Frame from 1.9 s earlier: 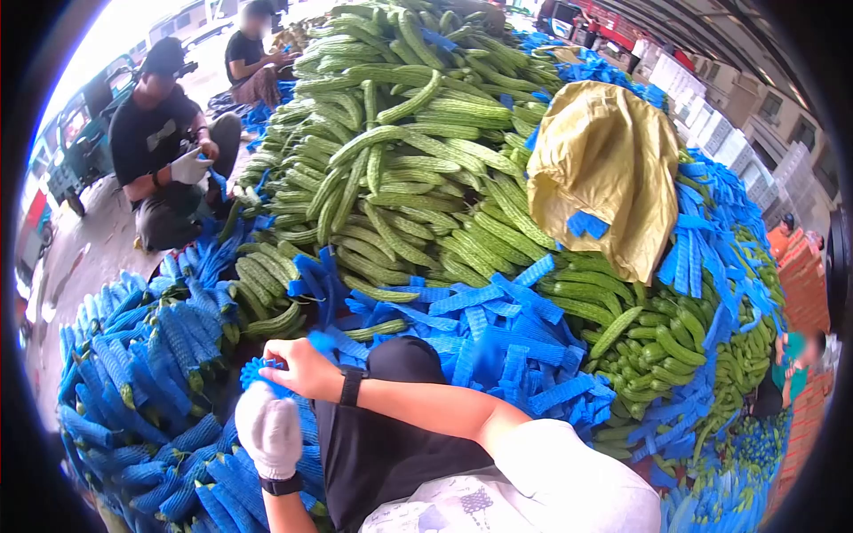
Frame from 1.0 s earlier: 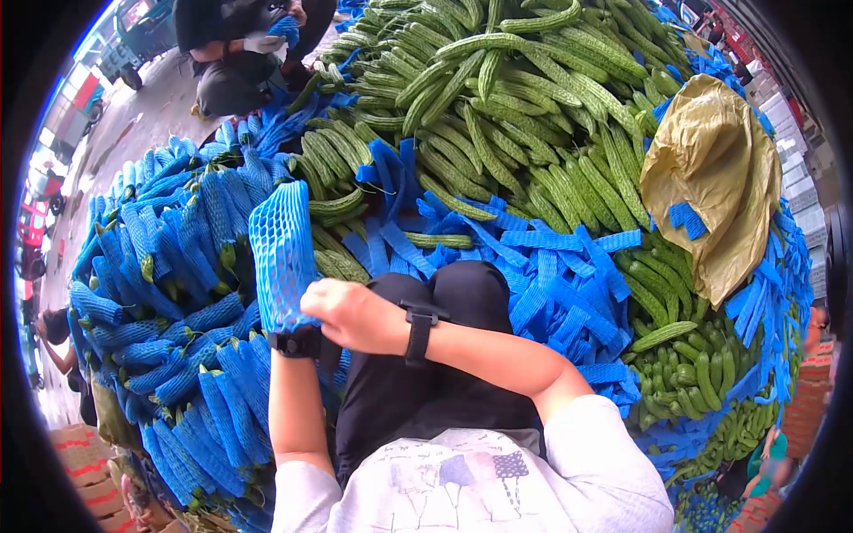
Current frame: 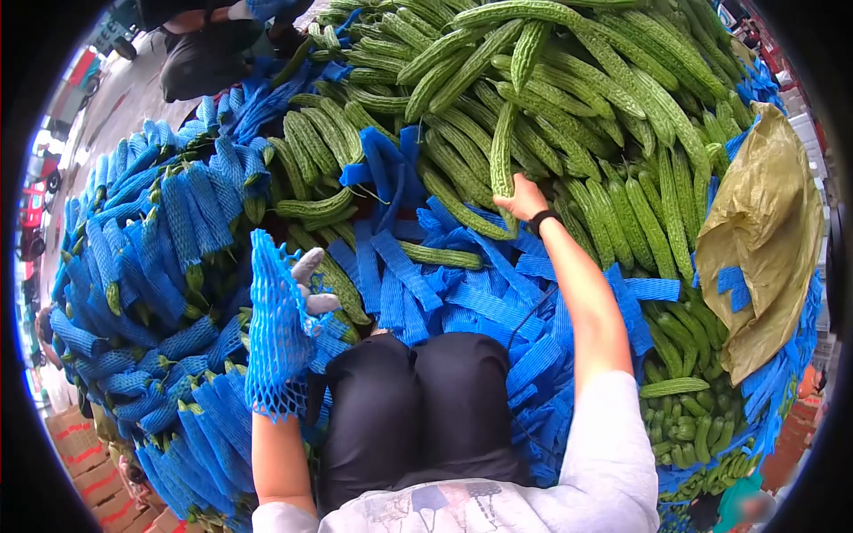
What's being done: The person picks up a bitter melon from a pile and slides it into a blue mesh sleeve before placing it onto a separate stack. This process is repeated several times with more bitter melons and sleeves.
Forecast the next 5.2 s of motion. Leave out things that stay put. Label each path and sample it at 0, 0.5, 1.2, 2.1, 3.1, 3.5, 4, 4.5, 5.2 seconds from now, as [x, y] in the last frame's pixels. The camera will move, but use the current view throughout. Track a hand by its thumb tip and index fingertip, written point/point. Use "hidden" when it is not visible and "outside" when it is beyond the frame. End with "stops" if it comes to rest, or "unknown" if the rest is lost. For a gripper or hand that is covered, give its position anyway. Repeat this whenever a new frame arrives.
blue foam mesh sleeve: [279, 330] [317, 468] [260, 486] [214, 468] [326, 512] hidden hidden hidden hidden
green bitter melon: [503, 157] [419, 274] [255, 331] [219, 441] [318, 515] hidden hidden hidden hidden
blue foam mesh sleeve: hidden hidden hidden hidden hidden hidden hidden [538, 235] [225, 448]
left hand: [301, 274]/[271, 241] [378, 437]/[275, 378] [288, 463]/[254, 434] [186, 514]/[190, 473] [336, 517]/[333, 506] [339, 498]/[329, 505] [315, 492]/[320, 503] [284, 472]/[287, 467] [229, 461]/[217, 439]
right hand: [495, 201]/[512, 183] [344, 406]/[350, 317] [202, 482]/[212, 470] [285, 422]/[217, 424] [310, 443]/[301, 428] [472, 307]/[471, 294] [491, 288]/[494, 275] [539, 272]/[540, 251] [256, 488]/[234, 462]

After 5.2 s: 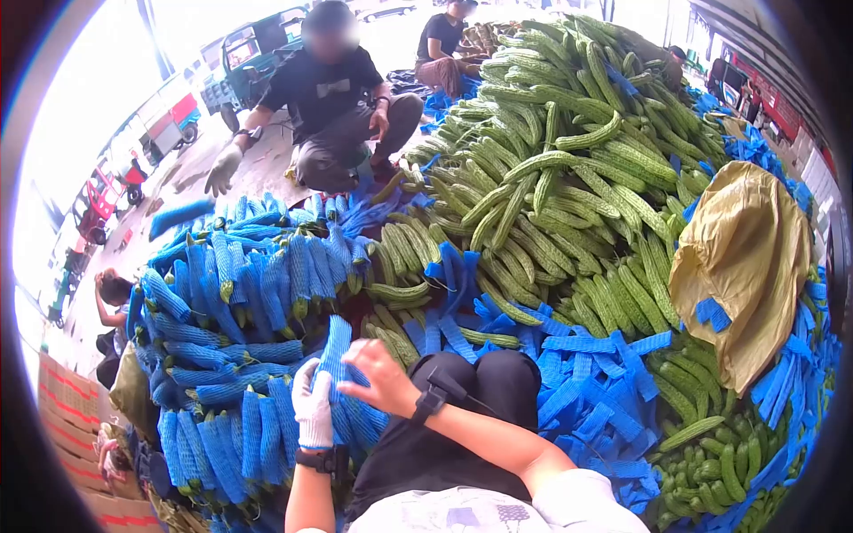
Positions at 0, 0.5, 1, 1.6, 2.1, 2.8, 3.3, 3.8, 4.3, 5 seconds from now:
blue foam mesh sleeve: [333, 357] [341, 386] [342, 374] [358, 372] [363, 373] [336, 354] [373, 305] [386, 306] [414, 338] [403, 387]
green bitter melon: [545, 184] [545, 184] [545, 184] [545, 184] [545, 184] [545, 184] [545, 184] [545, 174] [565, 211] [460, 267]
left hand: [325, 375]/[320, 363] [334, 368]/[335, 359] [346, 378]/[340, 362] [347, 386]/[330, 364] [375, 398]/[372, 389] [347, 349]/[356, 338] [360, 270]/[367, 261] [396, 281]/[371, 266] [436, 316]/[439, 286] [443, 343]/[442, 317]
right hand: [342, 389]/[344, 355] [346, 395]/[342, 379] [351, 377]/[350, 382] [370, 360]/[367, 356] [355, 372]/[358, 369] [354, 401]/[348, 393] [509, 228]/[519, 227] [532, 189]/[538, 203] [558, 253]/[541, 233] [428, 338]/[450, 304]

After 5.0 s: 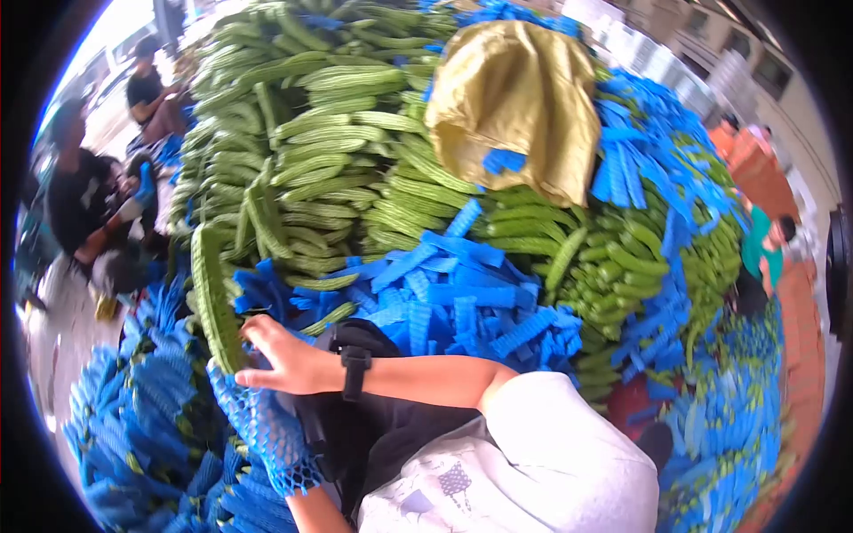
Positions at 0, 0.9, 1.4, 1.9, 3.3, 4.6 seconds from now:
blue foam mesh sleeve: [264, 429] [270, 342] [296, 325] [232, 362] hidden hidden
green bitter melon: [216, 298] [267, 344] [304, 322] [215, 375] hidden hidden
left hand: [256, 370]/[241, 348] [296, 417]/[276, 402] [271, 408]/[258, 392] [270, 415]/[213, 380] outside outside
right hand: [242, 375]/[240, 332] [279, 267]/[292, 251] [286, 364]/[267, 359] [214, 337]/[211, 333] [375, 226]/[377, 227] [496, 138]/[523, 117]

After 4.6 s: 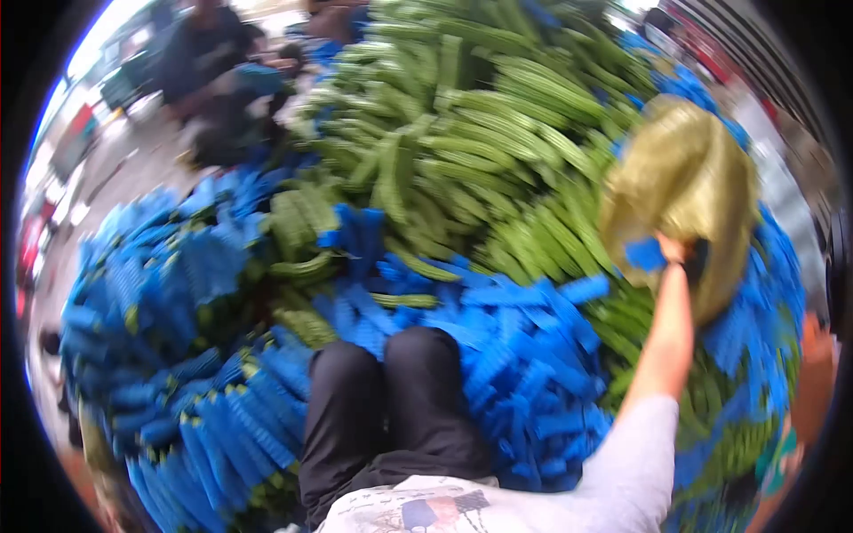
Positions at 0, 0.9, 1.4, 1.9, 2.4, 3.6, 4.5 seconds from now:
blue foam mesh sleeve: [645, 253] [494, 277] [261, 366] [232, 374] [256, 360] [241, 406] [263, 361]
left hand: [300, 530]/outside [280, 460]/[282, 461] [269, 381]/[262, 359] [247, 389]/[235, 376] [288, 403]/[261, 372] [242, 407]/[222, 389] [281, 419]/[277, 412]
right hand: [655, 230]/[687, 224] [529, 269]/[523, 266] [268, 354]/[276, 293] [264, 385]/[263, 381] [263, 386]/[270, 383] [261, 415]/[261, 401] [252, 394]/[250, 385]

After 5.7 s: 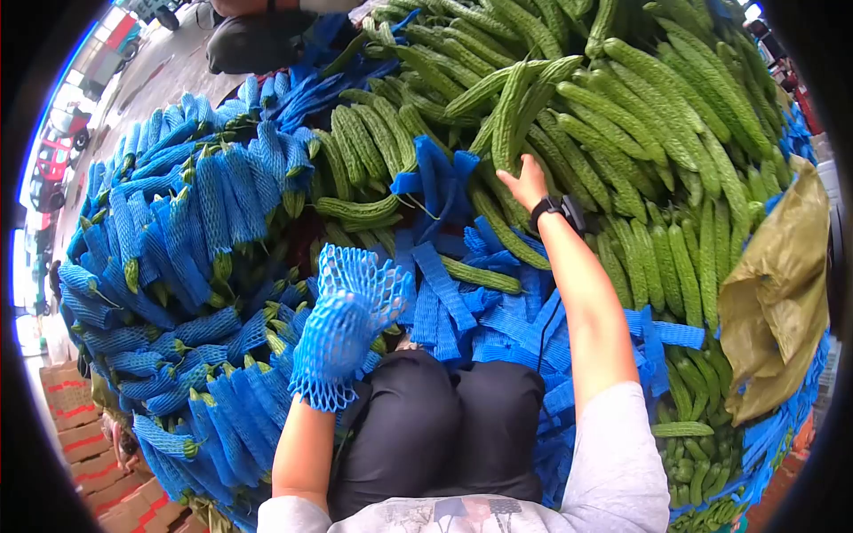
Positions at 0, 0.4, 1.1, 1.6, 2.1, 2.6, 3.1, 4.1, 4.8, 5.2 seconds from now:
blue foam mesh sleeve: [344, 324] [344, 332] [306, 495] [292, 507] [260, 430] [250, 424] [244, 418] [223, 450] outside hidden
curved green bitter melon: [508, 117] [502, 125] [326, 448] [287, 462] [253, 449] [241, 447] [235, 438] [213, 461] outside hidden
left hand: [318, 295]/[361, 268] [389, 302]/[377, 250] [295, 434]/[314, 423] [281, 460]/[282, 436] [256, 476]/[243, 451] [245, 465]/[245, 446] [242, 465]/[242, 447] [241, 475]/[222, 456] [261, 531]/outside [199, 519]/[191, 520]
right hand: [497, 172]/[522, 157] [486, 155]/[478, 154] [312, 476]/[330, 438] [253, 473]/[235, 461] [306, 340]/[322, 330] [274, 398]/[284, 378] [272, 379]/[281, 358] [285, 457]/[239, 437] [277, 434]/[278, 429] [283, 433]/[284, 429]

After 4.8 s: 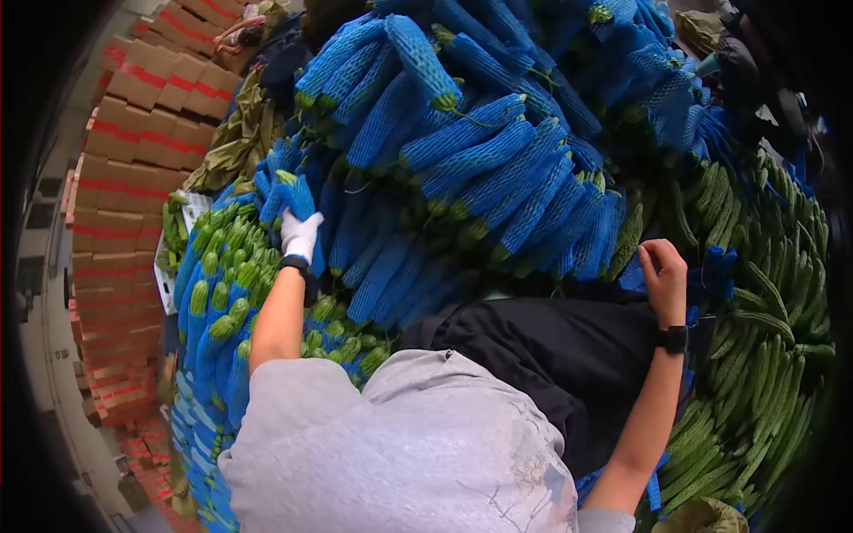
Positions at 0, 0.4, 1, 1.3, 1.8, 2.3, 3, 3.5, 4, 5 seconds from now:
bitter melon in blue mesh: [421, 61] [421, 61] [368, 84] [284, 193] [314, 215] [314, 205] hidden hidden hidden hidden
blue foam mesh sleeve: hidden hidden hidden hidden hidden hidden hidden [667, 394] [717, 375] [741, 338]
left hand: [319, 215]/[290, 205] [316, 130]/[302, 118] [368, 120]/[341, 87] [297, 232]/[268, 209] [329, 232]/[293, 211] [309, 215]/[296, 183] [321, 216]/[299, 192] [483, 274]/[471, 284] [748, 331]/[752, 316] [734, 330]/[735, 326]
right hand: [644, 249]/[647, 249] [642, 253]/[645, 253] [649, 257]/[651, 257] [642, 247]/[644, 248] [641, 257]/[644, 258] [634, 252]/[638, 252] [753, 305]/[750, 304] [664, 396]/[668, 400] [709, 399]/[719, 393] [740, 364]/[744, 344]

